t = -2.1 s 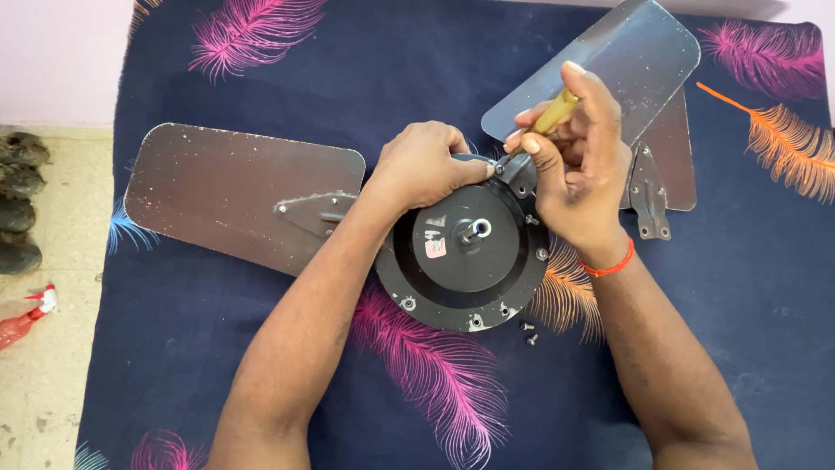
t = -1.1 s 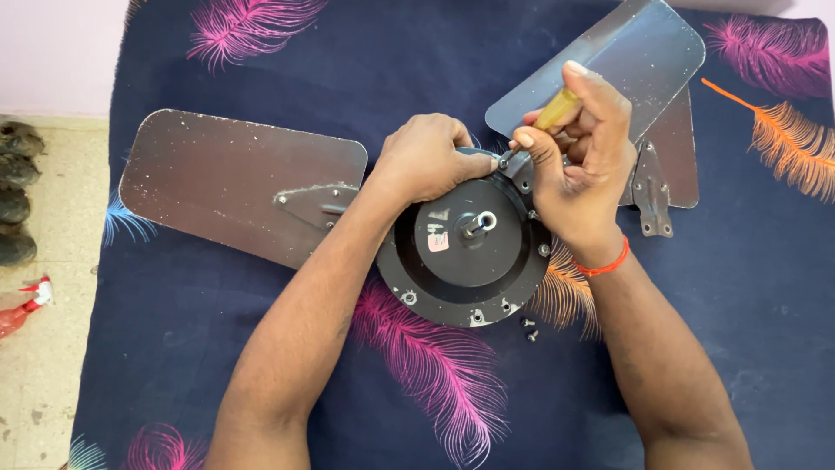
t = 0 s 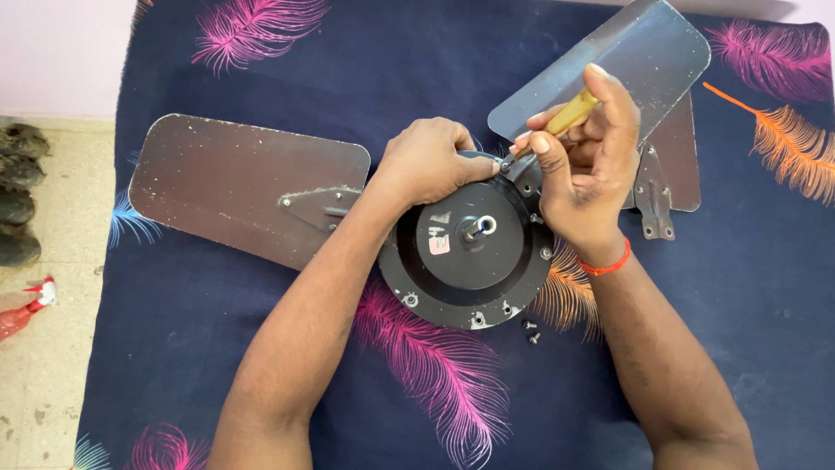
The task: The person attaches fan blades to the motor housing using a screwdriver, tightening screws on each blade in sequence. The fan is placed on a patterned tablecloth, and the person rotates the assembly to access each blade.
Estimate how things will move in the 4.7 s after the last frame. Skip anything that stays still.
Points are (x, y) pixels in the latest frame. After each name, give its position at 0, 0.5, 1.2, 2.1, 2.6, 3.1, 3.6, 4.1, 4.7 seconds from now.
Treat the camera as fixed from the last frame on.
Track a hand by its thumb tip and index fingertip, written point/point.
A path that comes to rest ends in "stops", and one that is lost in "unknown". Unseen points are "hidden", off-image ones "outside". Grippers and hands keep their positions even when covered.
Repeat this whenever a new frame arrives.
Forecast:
yellow-handled screwdriver: (557, 123) (556, 124) (552, 127) (555, 125) (544, 125) (531, 127) (537, 124) (551, 119) (553, 118)
right hand: (537, 134)/(595, 81) (532, 135)/(588, 83) (524, 135)/(586, 89) (528, 132)/(589, 84) (515, 138)/(573, 87) (506, 137)/(550, 82) (514, 134)/(560, 83) (526, 129)/(584, 85) (547, 124)/(588, 69)

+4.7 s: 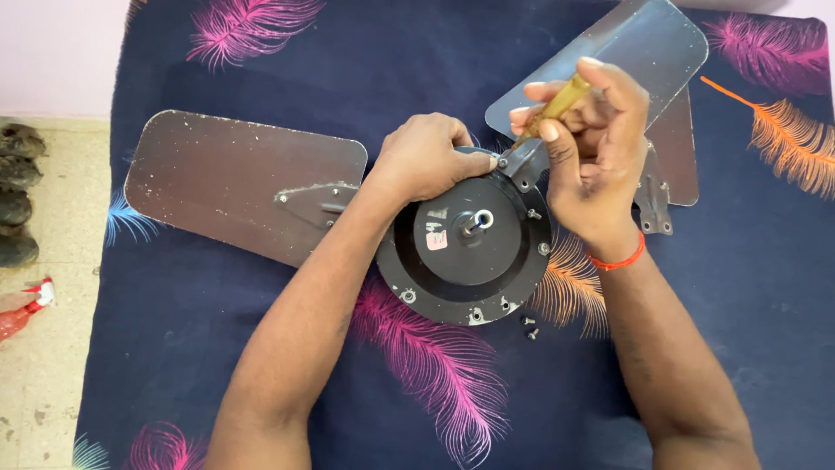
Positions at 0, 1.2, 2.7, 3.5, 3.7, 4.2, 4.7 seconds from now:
yellow-handled screwdriver: (552, 112) (546, 120) (550, 115) (603, 98) (609, 116) (633, 158) (646, 159)
right hand: (545, 118)/(587, 62) (535, 127)/(573, 86) (542, 120)/(583, 65) (586, 106)/(658, 53) (591, 117)/(621, 74) (599, 148)/(627, 123) (614, 139)/(652, 119)

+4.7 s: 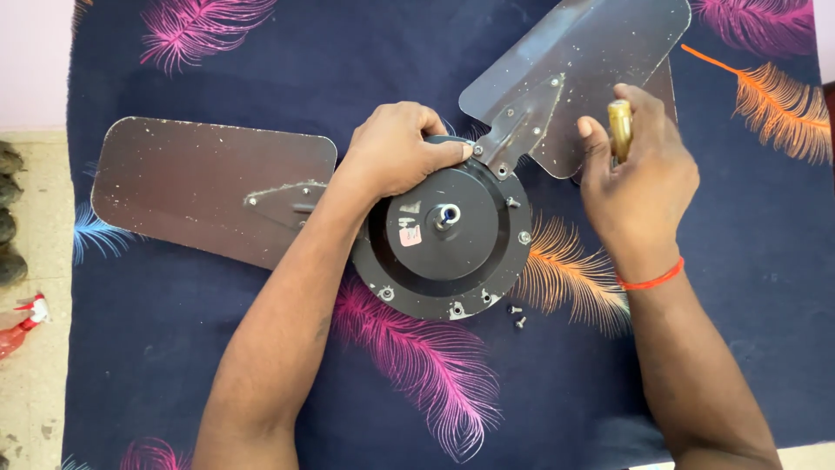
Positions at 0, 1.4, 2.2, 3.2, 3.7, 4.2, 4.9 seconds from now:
yellow-handled screwdriver: (620, 133) (536, 190) (625, 115) (566, 118) (551, 118) (546, 128) (549, 164)
small silver screw: (513, 204) (506, 173) (506, 168) stops
right hand: (586, 116)/(623, 92) (519, 181)/(507, 161) (620, 126)/(596, 109) (557, 119)/(607, 79) (555, 121)/(591, 82) (535, 122)/(564, 91) (509, 168)/(519, 154)

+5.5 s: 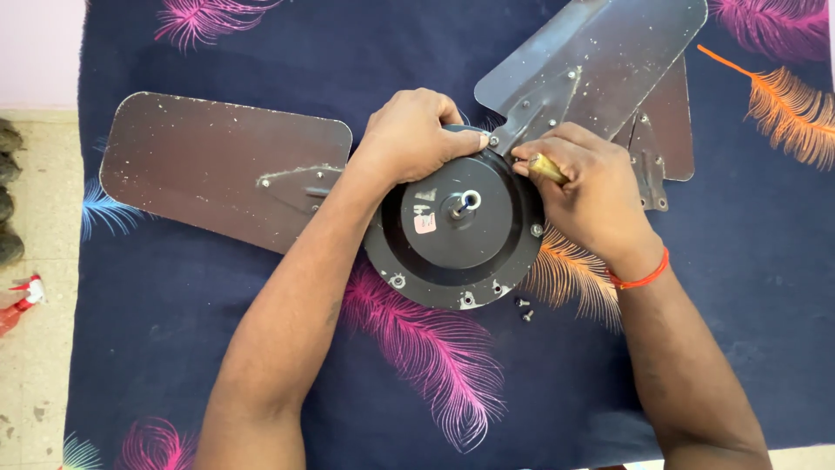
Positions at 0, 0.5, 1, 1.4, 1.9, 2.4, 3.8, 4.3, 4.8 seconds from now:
yellow-handled screwdriver: (549, 170) (553, 167) (556, 163) (552, 170) (556, 168) (555, 168) (641, 128) (600, 111) (573, 113)
right hand: (521, 165)/(518, 151) (539, 170)/(517, 148) (526, 160)/(526, 146) (522, 171)/(521, 151) (519, 176)/(523, 141) (522, 170)/(520, 148) (646, 119)/(678, 67) (601, 107)/(631, 50) (569, 118)/(614, 60)

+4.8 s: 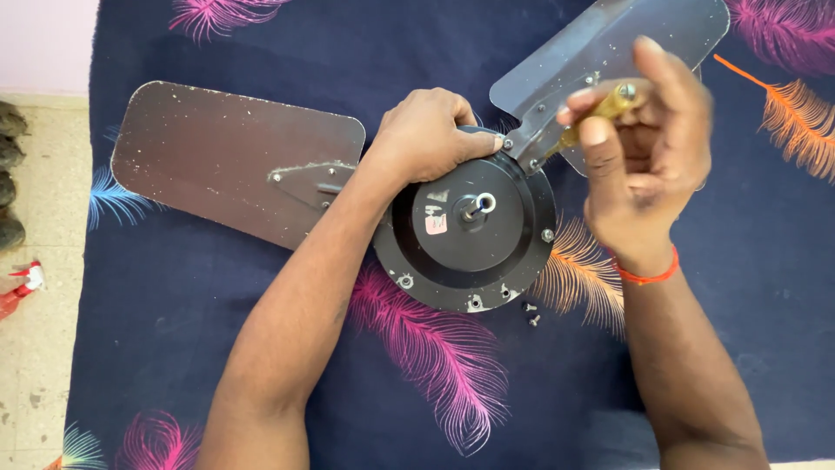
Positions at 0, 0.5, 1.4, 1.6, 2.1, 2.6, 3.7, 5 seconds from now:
yellow-handled screwdriver: (594, 120) (580, 129) (574, 130) (581, 131) (574, 124) (577, 116) (581, 123) (586, 108)
right hand: (590, 125)/(639, 68) (593, 128)/(629, 104) (582, 125)/(614, 110) (566, 127)/(618, 104) (560, 126)/(610, 101) (569, 134)/(622, 84) (563, 123)/(607, 79) (573, 132)/(627, 69)

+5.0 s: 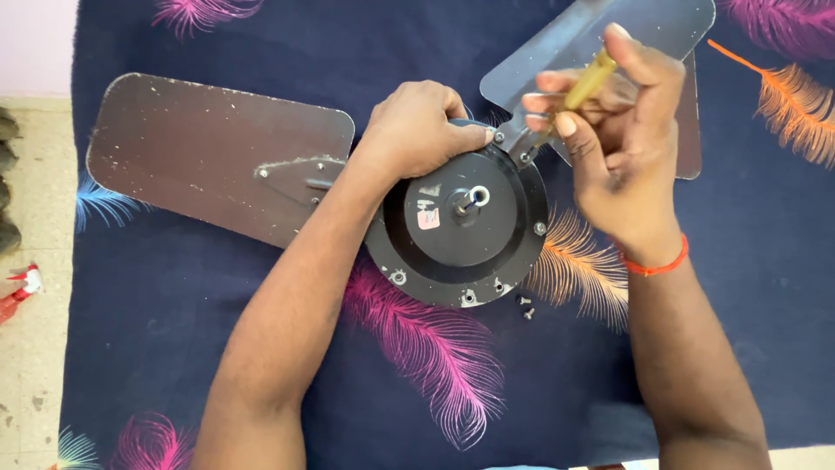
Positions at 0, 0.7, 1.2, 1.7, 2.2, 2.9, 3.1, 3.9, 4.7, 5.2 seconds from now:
yellow-handled screwdriver: (577, 97) (579, 124) (590, 109) (570, 115) (586, 128) (573, 114) (564, 113) (576, 121) (577, 141) (617, 113)
right hand: (564, 122)/(617, 56) (549, 125)/(618, 87) (649, 56)/(613, 83) (584, 49)/(596, 138) (678, 72)/(615, 137) (648, 63)/(587, 120) (579, 96)/(577, 68) (562, 129)/(620, 79) (556, 137)/(622, 122) (604, 116)/(680, 67)

